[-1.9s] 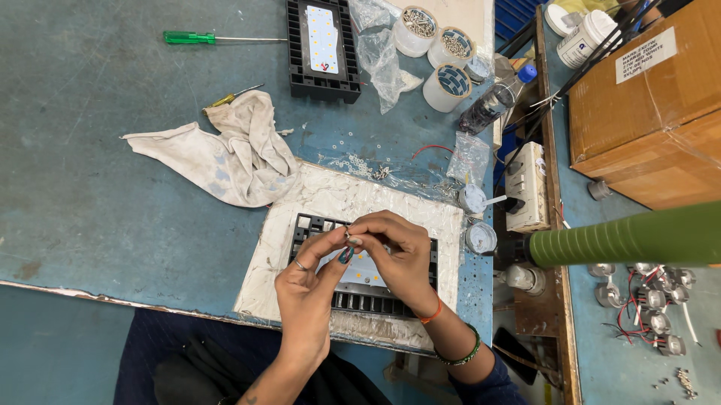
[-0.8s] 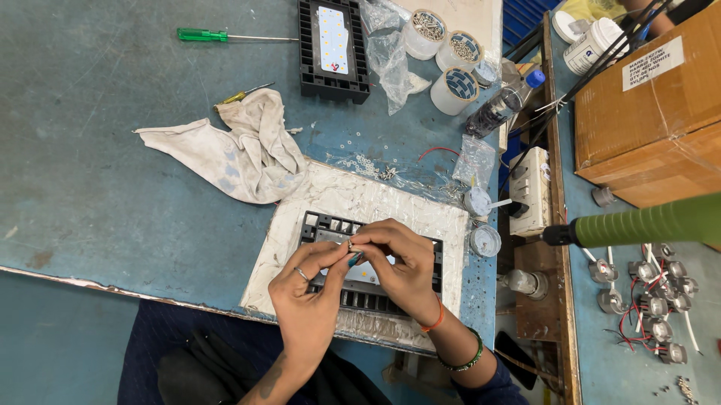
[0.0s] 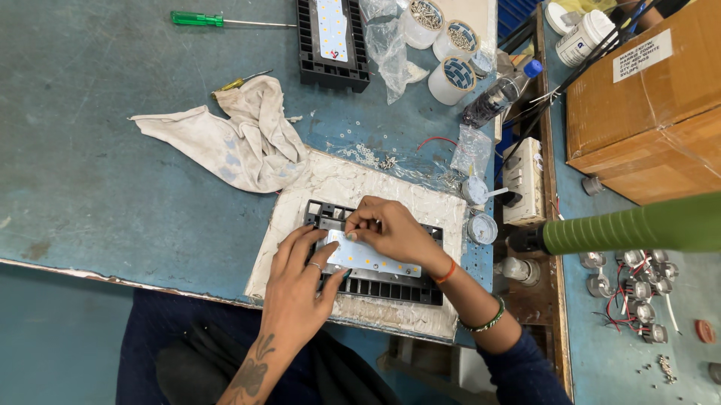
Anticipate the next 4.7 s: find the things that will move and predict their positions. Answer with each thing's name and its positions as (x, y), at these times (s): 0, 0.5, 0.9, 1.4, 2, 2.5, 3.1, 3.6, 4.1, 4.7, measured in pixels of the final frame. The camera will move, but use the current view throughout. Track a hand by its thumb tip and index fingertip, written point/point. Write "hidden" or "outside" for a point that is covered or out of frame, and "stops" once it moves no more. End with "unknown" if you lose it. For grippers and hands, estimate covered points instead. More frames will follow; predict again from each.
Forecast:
green electric screwdriver: (642, 228) (642, 228) (642, 228) (642, 228) (642, 228) (640, 222) (465, 193) (472, 185) (469, 188) (467, 190)
left hand: (340, 272)/(333, 245) (335, 263)/(335, 243) (333, 247)/(339, 237) (335, 244)/(342, 237) (333, 245)/(338, 236) (331, 246)/(343, 230) (326, 246)/(349, 228) stops
right hand: (350, 237)/(349, 233) (350, 235)/(347, 231) (350, 239)/(352, 232) (353, 242)/(351, 235) (647, 214)/(654, 194) (720, 257)/(635, 200) (479, 219)/(435, 179) (489, 210)/(437, 178) (486, 215)/(433, 181) (485, 217)/(430, 183)

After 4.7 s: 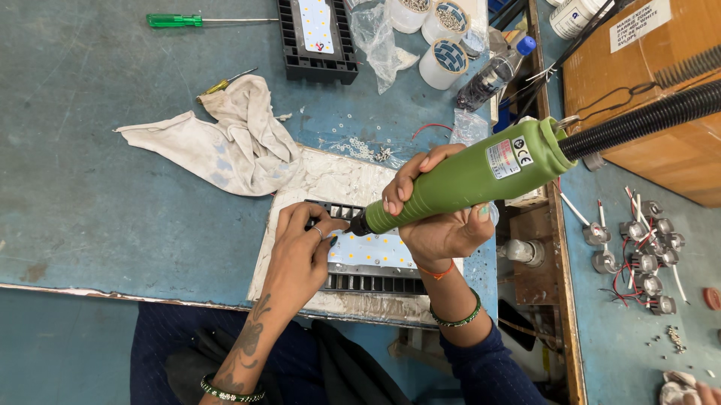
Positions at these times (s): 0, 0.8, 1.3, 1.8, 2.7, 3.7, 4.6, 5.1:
green electric screwdriver: (467, 179) (451, 188) (454, 188) (651, 186) (668, 206) stops
small metal screw: hidden hidden hidden hidden hidden (390, 172) (365, 205) (354, 200)
tiny white washer: hidden hidden hidden hidden hidden (322, 200) (358, 201) (351, 195)
left hand: (323, 242)/(345, 225) (322, 243)/(331, 200) (323, 242)/(332, 202) (310, 208)/(321, 186) (330, 137)/(331, 132) (310, 206)/(316, 194) (346, 202)/(352, 196) (341, 197)/(350, 189)
right hand: (488, 207)/(428, 173) (471, 213)/(413, 177) (474, 211)/(414, 178) (670, 221)/(585, 177) (429, 165)/(428, 154) (395, 181)/(395, 177) (374, 204)/(368, 200) (363, 202)/(360, 195)

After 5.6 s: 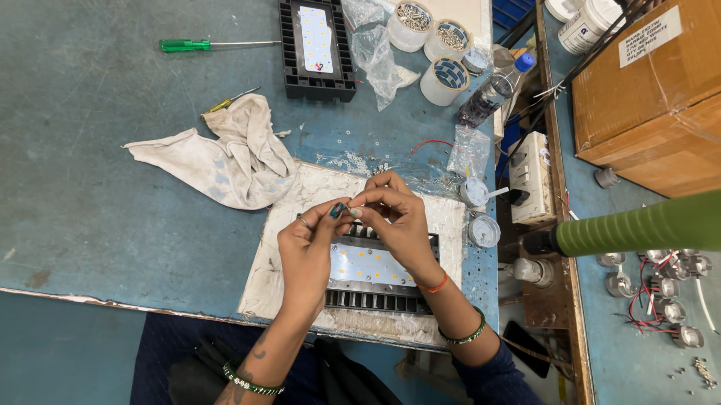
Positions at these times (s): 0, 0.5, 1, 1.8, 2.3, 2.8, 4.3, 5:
green electric screwdriver: (651, 227) (651, 227) (651, 227) (651, 227) (651, 227) (651, 227) (652, 222) (435, 297)
small metal screw: (347, 208) (351, 207) (352, 217) (344, 252) (334, 277) (332, 275) (332, 285) (335, 286)
tiny white washer: (345, 206) (351, 206) (352, 217) (344, 252) hidden hidden hidden hidden
left hand: (335, 210)/(346, 200) (332, 217)/(348, 201) (341, 247)/(353, 229) (309, 267)/(316, 245) (321, 308)/(314, 275) (324, 303)/(319, 279) (322, 287)/(325, 282) (323, 288)/(329, 280)
right hand: (354, 211)/(352, 201) (360, 208)/(356, 200) (361, 214)/(355, 207) (349, 253)/(346, 248) (340, 279)/(336, 274) (342, 275)/(338, 272) outside/(708, 186) (493, 301)/(438, 245)

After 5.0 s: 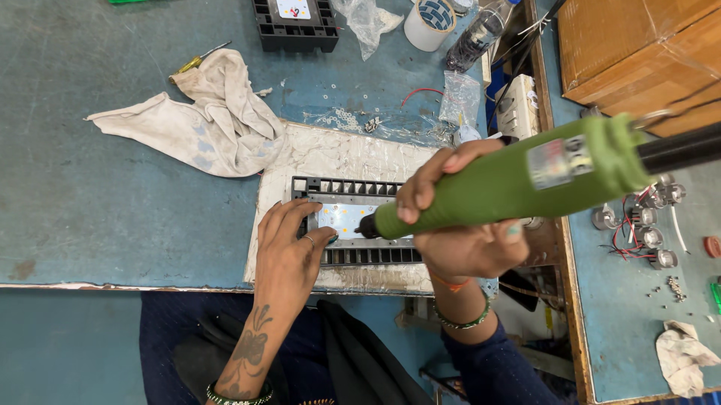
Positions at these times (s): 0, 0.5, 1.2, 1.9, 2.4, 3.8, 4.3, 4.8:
green electric screwdriver: (501, 188) (442, 194) (421, 202) (381, 197) (345, 217) (378, 232) (330, 212) (350, 218)
left hand: (326, 239)/(331, 230) (326, 239)/(330, 230) (326, 238)/(327, 229) (349, 267)/(327, 206) (350, 267)/(326, 206) (305, 236)/(300, 195) stops
right hand: (515, 219)/(453, 176) (476, 226)/(426, 182) (469, 228)/(420, 178) (449, 227)/(402, 180) (450, 244)/(396, 190) (512, 256)/(447, 187) (484, 247)/(420, 169) (482, 261)/(411, 177)

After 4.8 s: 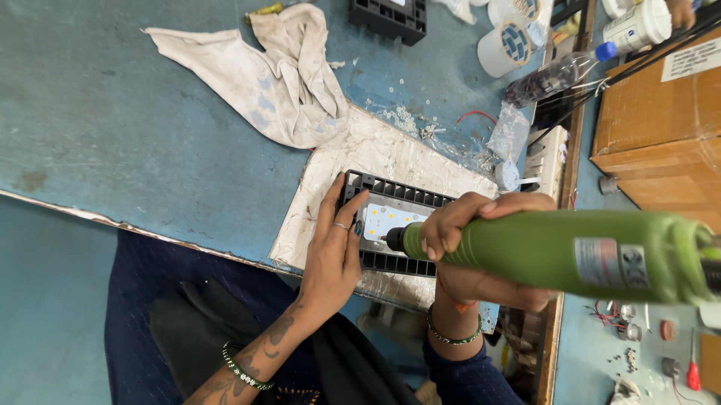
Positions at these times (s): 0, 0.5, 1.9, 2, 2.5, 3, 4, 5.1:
green electric screwdriver: (541, 250) (553, 254) (579, 256) (576, 255) (582, 266) (573, 254) (562, 243) (557, 236)
left hand: (351, 234)/(365, 192) (347, 241)/(368, 206) (353, 233)/(371, 217) (356, 234)/(371, 217) (366, 238)/(372, 222) (358, 248)/(373, 220) (357, 241)/(371, 219) (358, 240)/(374, 212)
right hand: (556, 313)/(495, 208) (578, 304)/(518, 219) (623, 313)/(534, 230) (622, 314)/(533, 230) (627, 323)/(539, 228) (620, 306)/(529, 213) (603, 291)/(521, 207) (597, 289)/(515, 199)

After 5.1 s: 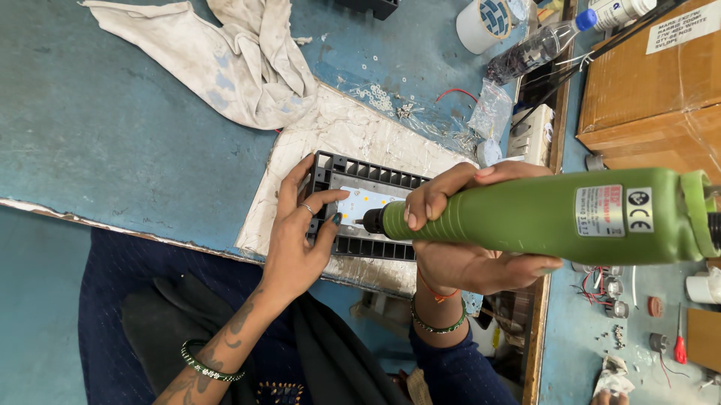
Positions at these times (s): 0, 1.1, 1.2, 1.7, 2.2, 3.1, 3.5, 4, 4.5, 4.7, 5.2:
green electric screwdriver: (532, 217) (502, 202) (507, 214) (554, 241) (562, 206) (526, 169) (520, 166) (543, 180) (633, 214) (625, 216) (594, 211)
left hand: (330, 224)/(345, 195) (328, 225)/(346, 196) (328, 225)/(347, 194) (329, 228)/(344, 197) (332, 217)/(319, 170) (335, 214)/(323, 166) (334, 216)/(324, 167) (335, 216)/(326, 169) (338, 219)/(332, 170) stops
right hand: (571, 274)/(489, 177) (503, 250)/(453, 173) (514, 270)/(453, 176) (592, 294)/(507, 203) (575, 250)/(514, 175) (542, 214)/(475, 150) (535, 220)/(464, 145) (567, 228)/(490, 158) (659, 263)/(582, 190) (656, 259)/(585, 192) (608, 255)/(546, 187)

